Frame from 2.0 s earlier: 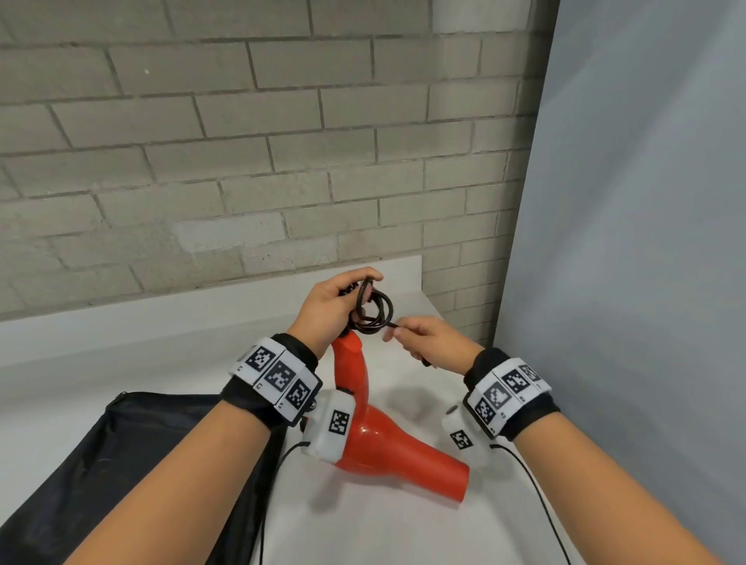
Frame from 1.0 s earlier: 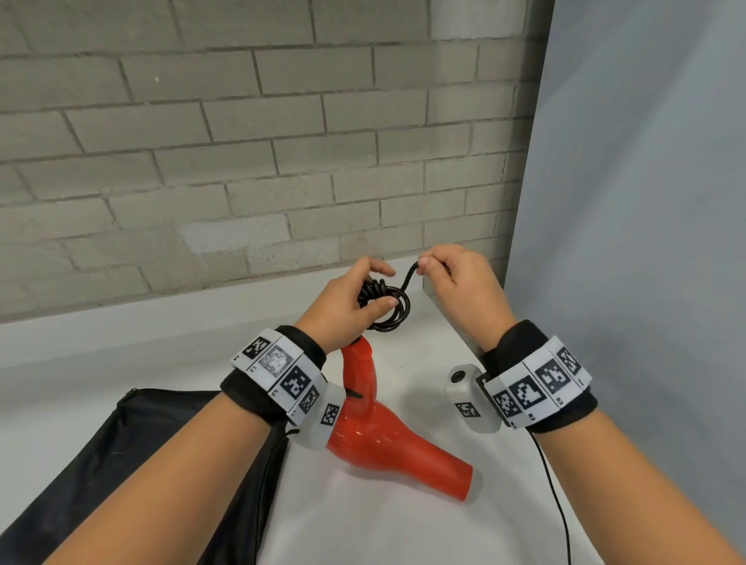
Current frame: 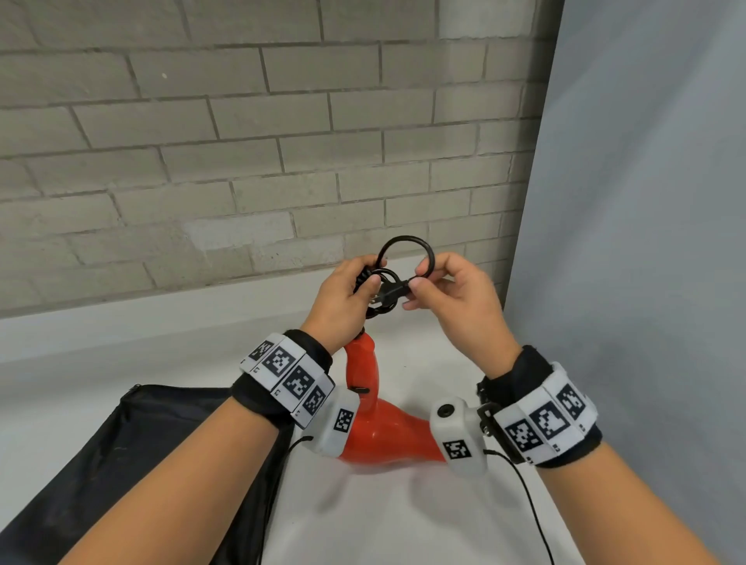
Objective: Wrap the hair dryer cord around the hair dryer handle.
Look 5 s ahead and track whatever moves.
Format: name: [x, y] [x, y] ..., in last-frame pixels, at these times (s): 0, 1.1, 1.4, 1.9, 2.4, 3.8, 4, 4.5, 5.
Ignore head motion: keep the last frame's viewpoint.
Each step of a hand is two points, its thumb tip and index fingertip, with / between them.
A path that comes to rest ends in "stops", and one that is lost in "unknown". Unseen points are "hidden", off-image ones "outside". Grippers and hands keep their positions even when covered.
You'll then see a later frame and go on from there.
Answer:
left hand: [373, 273]/[386, 257] [368, 274]/[384, 261] [365, 271]/[380, 260] [372, 277]/[389, 264] [383, 282]/[400, 271] [394, 274]/[399, 265] [387, 269]/[398, 264] stops
right hand: [412, 280]/[415, 275] [373, 303]/[378, 304] [372, 308]/[379, 311] [374, 304]/[371, 293] [376, 305]/[369, 277] [414, 284]/[413, 271] [412, 275]/[419, 260] [396, 290]/[407, 286] [393, 295]/[409, 291]

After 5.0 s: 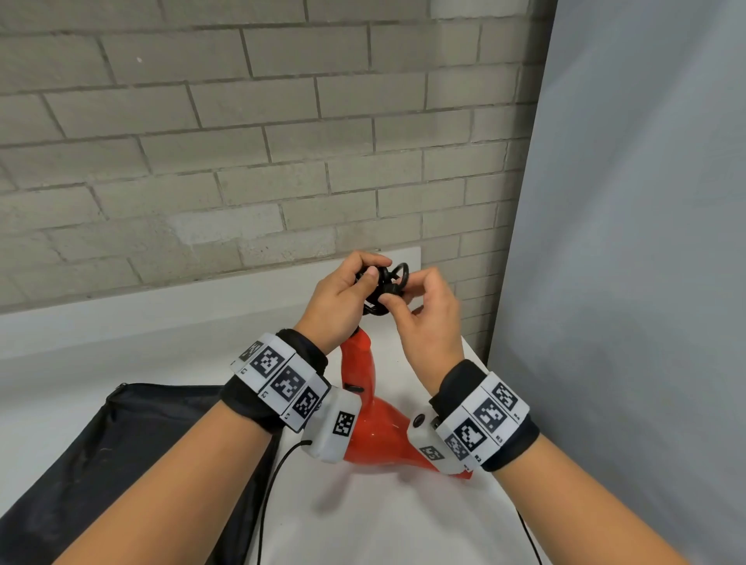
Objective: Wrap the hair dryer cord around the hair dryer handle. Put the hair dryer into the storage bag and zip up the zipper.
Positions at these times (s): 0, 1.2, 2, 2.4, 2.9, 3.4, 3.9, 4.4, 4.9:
red hair dryer with black cord: [375, 428] [373, 432] [365, 441] [369, 440] [398, 438] [430, 366] [412, 364] [395, 348] [374, 359]
black zippered storage bag: [134, 461] [134, 461] [134, 461] [134, 461] [134, 461] [134, 461] [134, 461] [151, 484] [177, 461]
left hand: [373, 263]/[391, 259] [371, 270]/[388, 273] [370, 279]/[385, 267] [357, 271]/[371, 266] [380, 256]/[388, 245] [336, 320]/[339, 307] [323, 364]/[330, 360] [270, 382]/[279, 366] [233, 387]/[225, 384]
right hand: [381, 291]/[396, 286] [375, 297]/[391, 270] [405, 278]/[397, 273] [392, 390]/[402, 353] [410, 465]/[408, 399] [460, 417]/[465, 358] [455, 418]/[447, 356] [365, 389]/[372, 353] [257, 415]/[249, 369]

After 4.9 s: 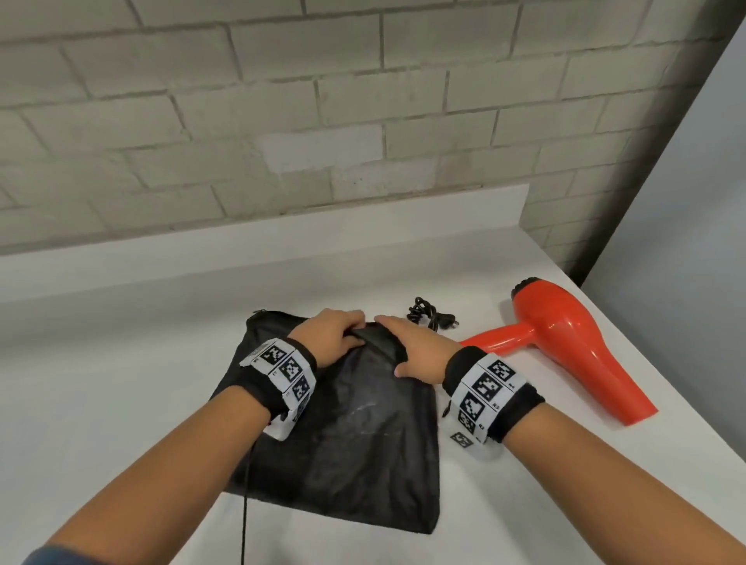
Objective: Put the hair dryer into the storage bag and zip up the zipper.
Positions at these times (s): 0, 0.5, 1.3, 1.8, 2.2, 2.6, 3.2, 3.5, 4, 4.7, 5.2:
red hair dryer with black cord: [559, 331] [559, 331] [559, 331] [559, 331] [559, 331] [566, 331] [571, 323] [641, 276] [590, 247] [495, 256] [437, 277]
black zippered storage bag: [347, 425] [401, 353] [407, 358] [392, 355] [400, 362] [375, 324] [332, 311] [351, 328] [423, 368] [411, 349] [408, 370]
left hand: [361, 340]/[355, 337] [408, 318]/[416, 326] [354, 295]/[340, 274] [334, 300]/[329, 305] [331, 378]/[346, 330] [318, 331]/[311, 298] [297, 322]/[266, 286] [320, 354]/[292, 288] [375, 357]/[376, 321] [359, 303]/[370, 265] [366, 264]/[396, 250]
right hand: [394, 372]/[374, 322] [480, 330]/[455, 322] [473, 349]/[460, 318] [471, 398]/[447, 325] [474, 352]/[479, 326] [486, 333]/[507, 311] [489, 330]/[503, 320] [532, 276]/[553, 258] [483, 280]/[508, 250] [478, 341]/[464, 327] [456, 357]/[433, 345]

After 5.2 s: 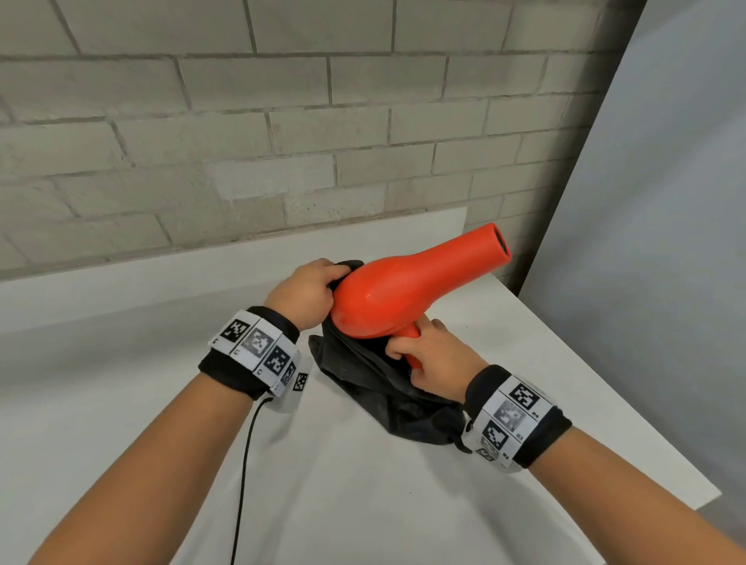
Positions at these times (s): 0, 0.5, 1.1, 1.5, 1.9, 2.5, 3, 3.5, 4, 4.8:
red hair dryer with black cord: [396, 292] [408, 296] [406, 294] [431, 275] [402, 270] [405, 259] [348, 244] [345, 257] [343, 275] hidden
black zippered storage bag: [379, 379] [388, 378] [394, 386] [397, 356] [401, 365] [406, 351] [405, 314] [413, 325] [400, 330] [376, 359]
left hand: [327, 284]/[355, 270] [346, 276]/[336, 232] [353, 259]/[363, 261] [412, 287]/[408, 249] [371, 257]/[380, 240] [413, 293]/[408, 239] [351, 268]/[342, 233] [365, 282]/[342, 246] [362, 288]/[339, 268] [363, 305]/[344, 270]
right hand: [418, 367]/[396, 358] [427, 370]/[401, 364] [430, 374]/[391, 358] [425, 371]/[390, 333] [413, 377]/[387, 330] [419, 378]/[403, 329] [492, 299]/[494, 303] [504, 270]/[502, 260] [429, 273]/[406, 253] [321, 274]/[323, 272]

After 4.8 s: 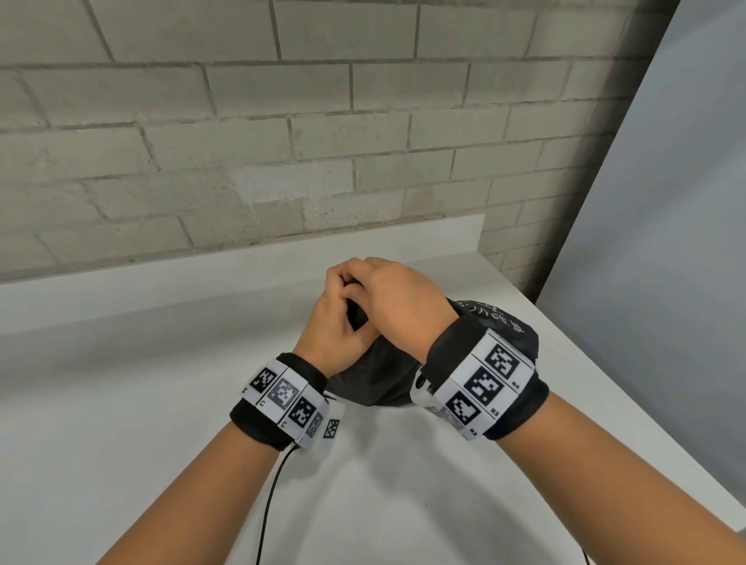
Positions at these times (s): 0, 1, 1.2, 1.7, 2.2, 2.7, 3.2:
black zippered storage bag: [396, 367] [404, 343] [420, 345] [447, 345] [437, 338] [418, 302] [421, 297]
left hand: [384, 312]/[365, 276] [327, 274]/[345, 264] [344, 274]/[360, 269] [383, 321]/[353, 263] [358, 305]/[342, 277] [342, 271]/[356, 269] [359, 275]/[358, 267]
right hand: [343, 280]/[344, 278] [480, 298]/[486, 292] [548, 321]/[551, 319] [549, 226]/[559, 238] [529, 252]/[510, 265] [476, 249]/[461, 239] [462, 263]/[456, 248]

